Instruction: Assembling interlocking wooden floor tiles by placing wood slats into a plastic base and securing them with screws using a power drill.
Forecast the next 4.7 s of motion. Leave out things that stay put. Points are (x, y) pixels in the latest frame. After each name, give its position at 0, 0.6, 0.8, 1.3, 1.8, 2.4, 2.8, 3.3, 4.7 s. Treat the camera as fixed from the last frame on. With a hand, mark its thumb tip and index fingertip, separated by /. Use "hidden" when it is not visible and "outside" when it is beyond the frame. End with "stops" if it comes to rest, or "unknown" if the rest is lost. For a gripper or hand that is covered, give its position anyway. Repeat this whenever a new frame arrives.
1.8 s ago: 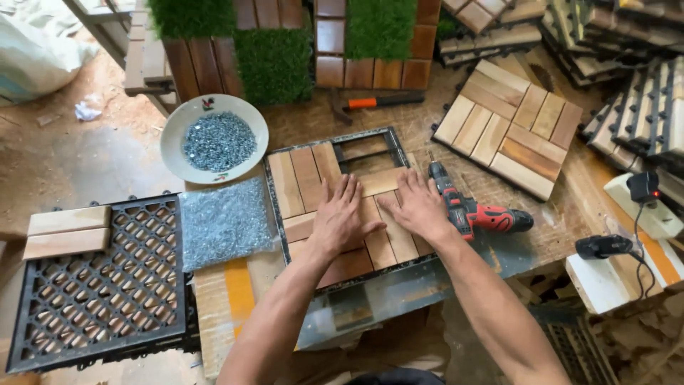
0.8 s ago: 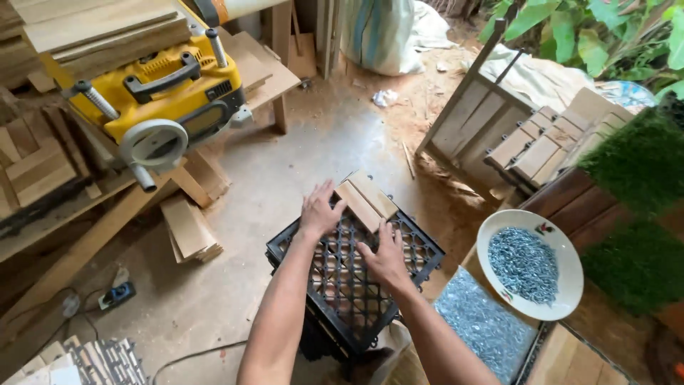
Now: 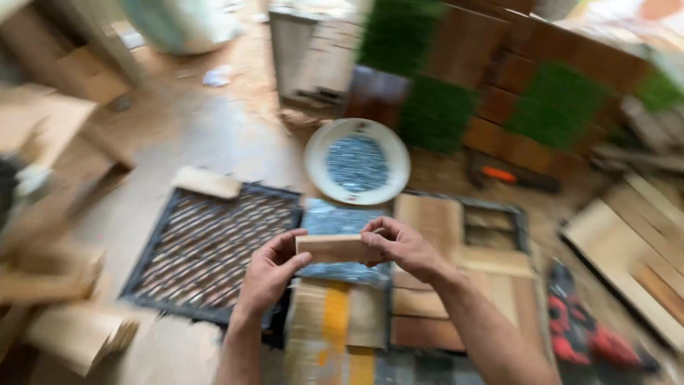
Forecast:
reddish-tan wooden slat: (337, 249) (502, 238) (500, 238) stops
pale wooden slat: (207, 183) (207, 183) (207, 183) (207, 183) (207, 183) (214, 184) (235, 197) (498, 223) (492, 218)
left hand: (309, 259)/(303, 231) (487, 263)/(490, 234) (497, 272)/(482, 230) (486, 299)/(483, 254) (224, 202)/(220, 192) (198, 194)/(195, 175) (214, 206)/(211, 180) (475, 215)/(483, 209) (468, 379)/(455, 300)
right hand: (364, 237)/(362, 233) (523, 254)/(510, 234) (504, 250)/(504, 235) (481, 260)/(506, 233) (365, 258)/(377, 220) (234, 203)/(232, 179) (251, 199)/(248, 185) (526, 222)/(537, 207) (464, 316)/(485, 282)

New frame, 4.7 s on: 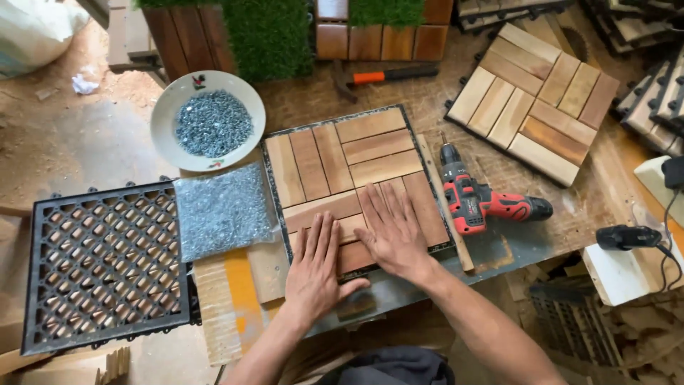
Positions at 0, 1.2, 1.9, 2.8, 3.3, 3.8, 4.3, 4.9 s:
black plastic grid base: (107, 267) (107, 267) (107, 267) (107, 267) (117, 266) (46, 282) (195, 159) (356, 214)
left hand: (372, 287)/(338, 222) (334, 285)/(306, 250) (329, 273)/(303, 242) (315, 287)/(300, 263) (78, 299)/(39, 309) outside (230, 347)/(183, 221) (293, 254)/(303, 231)
right hand: (353, 233)/(362, 194) (339, 170)/(348, 135) (308, 136)/(313, 103) (320, 246)/(325, 212) (153, 331)/(169, 279) (114, 334)/(125, 271) (323, 282)/(314, 269) (533, 241)/(524, 204)

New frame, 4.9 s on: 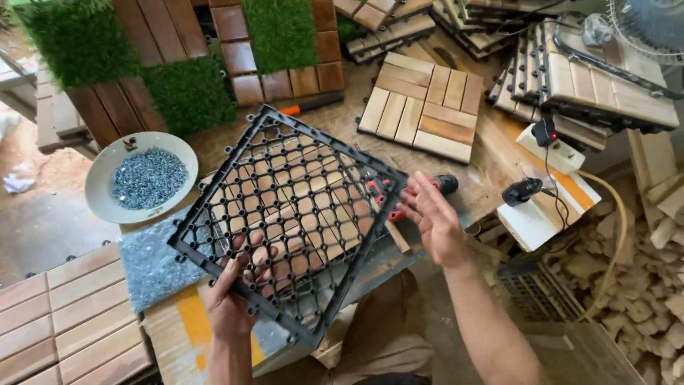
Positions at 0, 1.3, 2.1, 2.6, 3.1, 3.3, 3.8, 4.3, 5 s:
left hand: (233, 265)/(241, 244) (270, 286)/(235, 273) (288, 289)/(250, 268) (286, 299)/(252, 268) (293, 289)/(249, 268) (294, 223)/(253, 201) (285, 209)/(241, 190) stops
right hand: (424, 197)/(419, 175) (357, 236)/(358, 214) (361, 244)/(354, 218) (365, 244)/(363, 212) (369, 247)/(361, 214) (366, 246)/(353, 220) (308, 153)/(313, 124) (293, 134)/(305, 108) (273, 134)/(278, 101)

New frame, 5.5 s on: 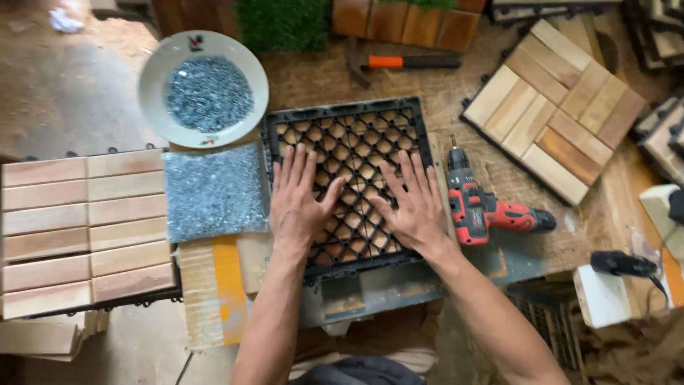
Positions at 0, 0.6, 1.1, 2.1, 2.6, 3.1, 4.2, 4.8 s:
red and black cordless drill: (479, 210) (479, 210) (477, 213) (397, 244) (353, 239) (374, 228) (392, 94) (348, 68)
handful of small silver screws: hidden (191, 91) (187, 97) (270, 146) (288, 150) (302, 153) hidden hidden
left hand: (348, 179)/(314, 150) (224, 103)/(199, 84) (187, 93)/(197, 89) (270, 127)/(274, 116) (278, 121)/(294, 124) (290, 121)/(307, 126) (372, 161)/(328, 132) (371, 160)/(328, 132)
right hand: (369, 201)/(381, 162) (370, 199)/(380, 160) (480, 232)/(470, 173) (382, 234)/(377, 230) (349, 216)/(352, 208) (371, 222)/(374, 204) (370, 99)/(397, 97) (336, 95)/(362, 84)

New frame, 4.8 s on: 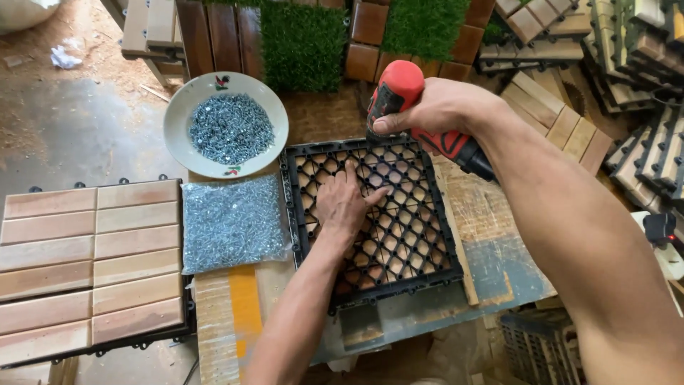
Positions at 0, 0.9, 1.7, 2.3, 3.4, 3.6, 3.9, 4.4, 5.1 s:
red and black cordless drill: (408, 107) (511, 161) (496, 247) (494, 258) (517, 260) (531, 251) (522, 161) (488, 127) (465, 105)
handful of small silver screws: hidden (354, 179) (378, 197) (381, 207) (405, 209) (403, 216) hidden hidden hidden
left hand: (390, 189)/(349, 164) (348, 166)/(358, 159) (387, 174)/(387, 170) (387, 175)/(389, 181) (406, 178)/(418, 183) (413, 185)/(418, 193) (428, 178)/(389, 145) (425, 187)/(381, 144) (425, 186)/(378, 140)
right hand: (375, 130)/(394, 121) (482, 151)/(479, 155) (485, 259)/(475, 224) (486, 272)/(485, 219) (491, 275)/(498, 235) (504, 271)/(520, 217) (489, 178)/(500, 170) (456, 147)/(467, 126) (433, 128)/(447, 129)

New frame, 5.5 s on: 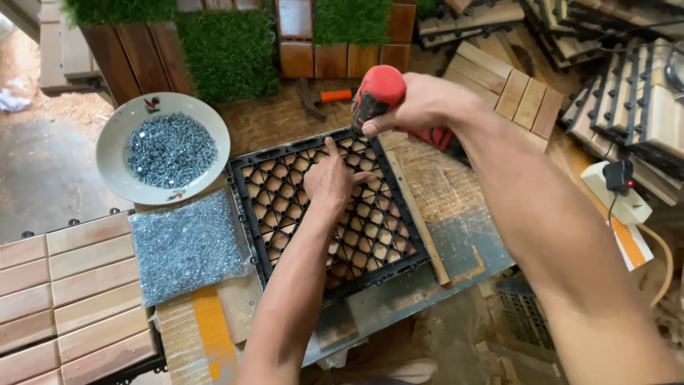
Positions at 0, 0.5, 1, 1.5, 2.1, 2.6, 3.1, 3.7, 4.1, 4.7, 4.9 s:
red and black cordless drill: (387, 102) (470, 203) (470, 234) (457, 238) (455, 154) (435, 118) (428, 132) (509, 249) (487, 268) (472, 277) (476, 280)
handful of small silver screws: hidden (334, 184) (346, 197) (349, 202) (329, 185) (328, 184) (338, 193) (352, 205) (357, 223) (363, 232) (363, 232)
left hand: (377, 174)/(325, 135) (334, 174)/(336, 156) (353, 173)/(353, 171) (352, 172)/(358, 178) (330, 166)/(332, 157) (325, 170)/(340, 160) (345, 160)/(351, 167) (357, 206)/(355, 178) (356, 201)/(365, 199) (367, 201)/(376, 206) (371, 202)/(377, 209)
right hand: (364, 135)/(373, 124) (446, 200)/(447, 202) (443, 237)/(437, 243) (423, 252)/(430, 235) (427, 175)/(441, 165) (406, 149)/(423, 150) (406, 170)/(412, 149) (490, 258)/(476, 246) (492, 283)/(465, 263) (463, 292)/(466, 244) (465, 293)/(469, 244)

